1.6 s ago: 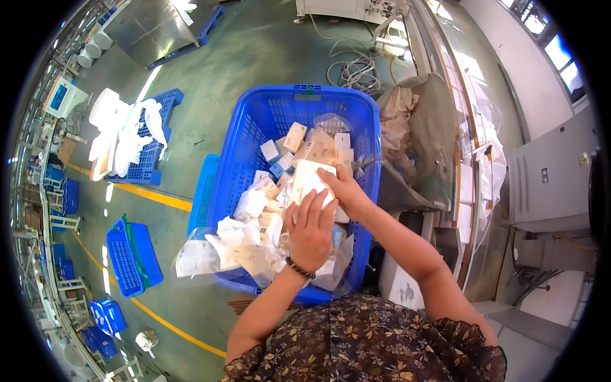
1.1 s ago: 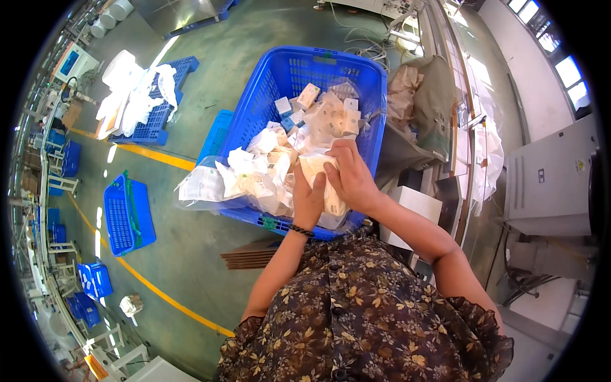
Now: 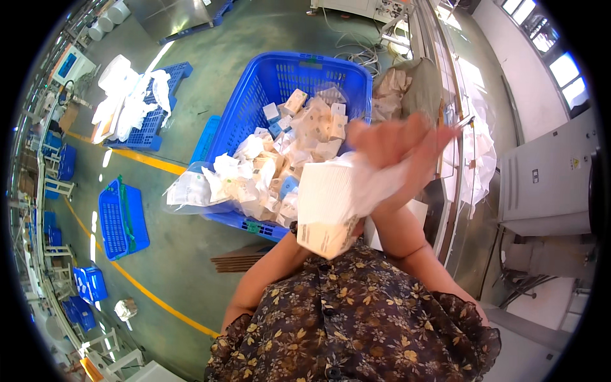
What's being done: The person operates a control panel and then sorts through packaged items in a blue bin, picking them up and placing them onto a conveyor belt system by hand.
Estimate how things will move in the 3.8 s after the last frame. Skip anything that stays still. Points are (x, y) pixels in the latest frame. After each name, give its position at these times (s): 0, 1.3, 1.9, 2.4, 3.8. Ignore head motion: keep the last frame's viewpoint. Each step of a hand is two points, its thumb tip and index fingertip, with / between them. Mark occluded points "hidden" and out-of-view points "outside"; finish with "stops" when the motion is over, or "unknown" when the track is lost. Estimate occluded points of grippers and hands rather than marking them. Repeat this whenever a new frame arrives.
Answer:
cream tissue pack wrapper: (325, 239) (299, 216) (294, 214) (294, 214) hidden
cream tissue pack wrapper: hidden (256, 136) (263, 144) (279, 114) (329, 184)
left hand: (314, 186)/(336, 179) (298, 204)/(296, 204) (262, 150)/(255, 143) (277, 127)/(273, 124) (311, 169)/(310, 170)
right hand: (450, 132)/(409, 157) (445, 116)/(441, 119) (459, 104)/(455, 100) (290, 122)/(296, 95) (332, 142)/(336, 144)

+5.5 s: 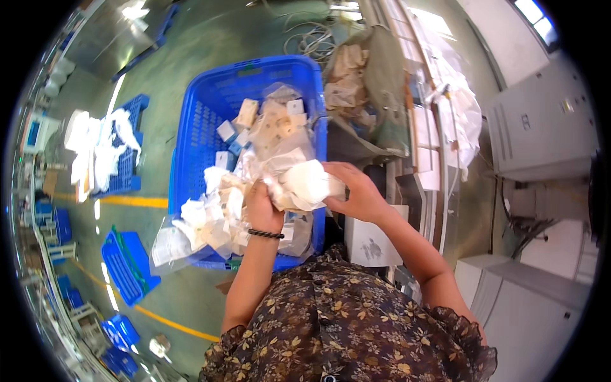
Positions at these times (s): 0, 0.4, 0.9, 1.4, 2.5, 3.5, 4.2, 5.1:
cream tissue pack wrapper: (283, 187) (253, 201) (281, 227) hidden hidden hidden hidden hidden
white tissue stack: (310, 183) (389, 122) hidden hidden hidden hidden hidden hidden
bunch of empty clear wrappers: hidden (284, 173) (284, 173) (285, 173) (350, 107) hidden hidden hidden
blue and clear crumpled wrappers: (267, 213) (267, 213) (267, 213) hidden (280, 207) (368, 110) (347, 108) (347, 108)
large clear plastic bag: (177, 243) (177, 243) (177, 243) (177, 243) (177, 243) (177, 243) (195, 248) (259, 245)
crumpled white tissue: hidden hidden hidden hidden (201, 221) (201, 221) (200, 230) (229, 225)
left hand: (263, 178)/(273, 172) (238, 199)/(245, 199) (295, 242)/(298, 239) (302, 198)/(296, 180) (288, 238)/(289, 219) (230, 244)/(221, 236) (162, 254)/(168, 245) (241, 227)/(239, 218)
right hand: (327, 199)/(326, 158) (399, 128)/(417, 113) (473, 74)/(485, 73) (333, 174)/(315, 164) (361, 108)/(352, 87) (373, 108)/(367, 104) (289, 201)/(280, 200) (273, 245)/(255, 243)

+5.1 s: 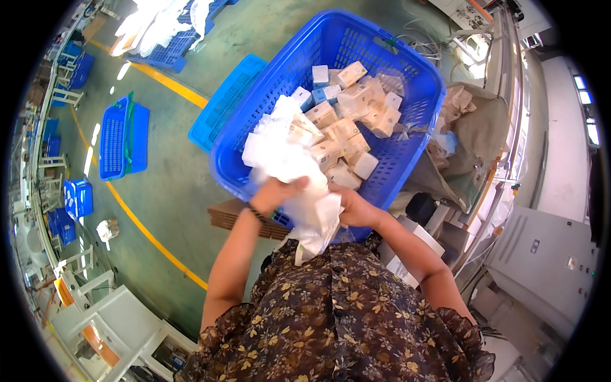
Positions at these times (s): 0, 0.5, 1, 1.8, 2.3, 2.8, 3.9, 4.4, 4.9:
large clear plastic bag: (310, 208) (367, 186) (380, 177) (388, 179) (382, 152) (453, 135) (440, 145) stops
crumpled white tissue: (284, 167) (310, 150) (304, 136) (314, 167) (267, 188) (258, 218) (256, 171) (531, 166) (549, 235)
white tissue stack: (260, 150) (260, 150) (260, 150) (260, 150) (260, 150) (260, 150) (262, 153) (535, 121) (554, 212)
left hand: (306, 180)/(303, 168) (331, 156)/(327, 143) (313, 139)/(316, 137) (346, 165)/(339, 155) (271, 189)/(274, 181) (257, 197)/(261, 203) (237, 157)/(255, 148) (276, 137)/(259, 130) (282, 127)/(270, 111)
right hand: (326, 217)/(312, 205) (397, 179)/(388, 169) (411, 177)/(410, 171) (421, 177)/(409, 172) (457, 130)/(447, 116) (449, 142)/(449, 140) (255, 191)/(265, 147) (528, 145)/(552, 136) (557, 233)/(555, 219)

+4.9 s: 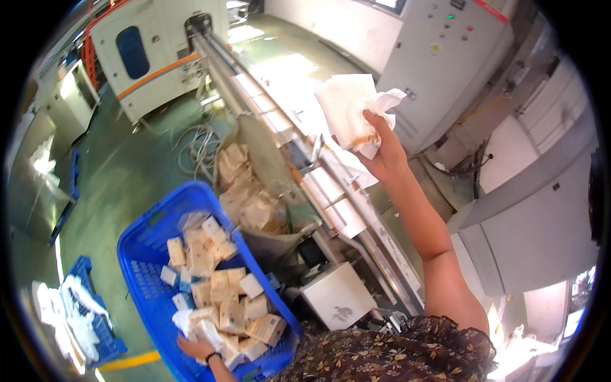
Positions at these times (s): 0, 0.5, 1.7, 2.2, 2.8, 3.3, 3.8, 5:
crumpled white tissue: (374, 119) (356, 125) hidden hidden hidden hidden hidden hidden
white tissue stack: (347, 107) (327, 90) hidden hidden hidden hidden hidden hidden
cream tissue pack wrapper: (206, 332) (208, 330) (214, 353) (233, 346) (254, 376) (234, 355) (274, 376) (248, 346)
white tissue sheets: hidden hidden hidden hidden (260, 356) (250, 337) (310, 292) hidden
left hand: (195, 333)/(179, 335) (206, 316)/(199, 309) (211, 354)/(216, 352) (234, 340)/(232, 342) outside/(224, 366) (220, 352)/(220, 339) (250, 368)/(259, 357) (258, 363)/(260, 358)
right hand: (369, 113)/(357, 107) (324, 128)/(359, 91) (206, 344)/(198, 328) (246, 355)/(215, 328) (256, 350)/(239, 343) (243, 334)/(223, 320) (325, 289)/(303, 256) (237, 314)/(236, 310)

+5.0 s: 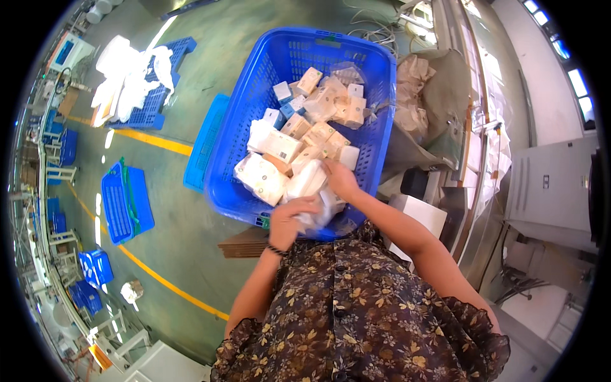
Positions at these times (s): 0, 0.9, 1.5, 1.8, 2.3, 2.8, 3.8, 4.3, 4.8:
cream tissue pack wrapper: (313, 194) (327, 206) (329, 206) (319, 209) (301, 213) (365, 175) (420, 93) stops
white tissue stack: (307, 181) (339, 193) (333, 186) (337, 194) (577, 159) hidden hidden hidden hidden
loose white tissue wad: (260, 134) (260, 134) (260, 134) (260, 134) (260, 134) (260, 134) (263, 142) (370, 157) (531, 111)
large cream tissue pack: (261, 179) (261, 179) (261, 179) (261, 179) (261, 179) (261, 179) (261, 179) (262, 169) (253, 193)
left hand: (302, 215)/(311, 213) (310, 180)/(317, 174) (315, 184)/(321, 189) (322, 179)/(323, 177) (284, 187)/(285, 183) (335, 136)/(352, 135) (260, 150)/(257, 140) (269, 169)/(264, 153) (245, 189)/(232, 183)
right hand: (322, 164)/(321, 162) (343, 154)/(337, 157) (331, 204)/(338, 175) (340, 211)/(336, 178) (570, 164)/(583, 189) (385, 176)/(358, 166) (330, 141)/(321, 133) (363, 163)/(365, 146) (522, 132)/(546, 129)

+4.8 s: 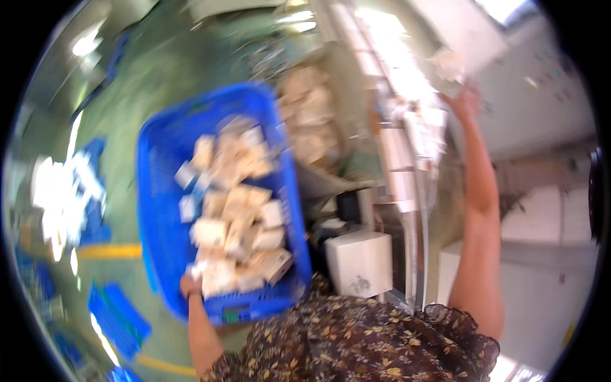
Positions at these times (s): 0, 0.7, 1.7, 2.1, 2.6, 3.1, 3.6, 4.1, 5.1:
large cream tissue pack: (214, 273) (209, 270) (221, 288) (249, 293) (262, 319) (253, 312) (254, 317) (265, 268) (251, 280)
white tissue stack: hidden hidden hidden hidden (249, 308) (238, 300) (241, 311) (570, 197) hidden
left hand: (204, 276)/(191, 274) (204, 290)/(198, 274) (186, 290)/(191, 271) (241, 291)/(233, 277) (273, 356)/(260, 337) (226, 300)/(222, 286) (221, 297)/(226, 304) (231, 261)/(239, 256) (244, 290)/(237, 282)
right hand: (446, 96)/(473, 79) (224, 273)/(217, 245) (218, 287)/(210, 254) (231, 281)/(215, 272) (246, 292)/(227, 280) (250, 303)/(237, 287) (261, 331)/(231, 284) (507, 160)/(542, 162) (251, 281)/(240, 262)

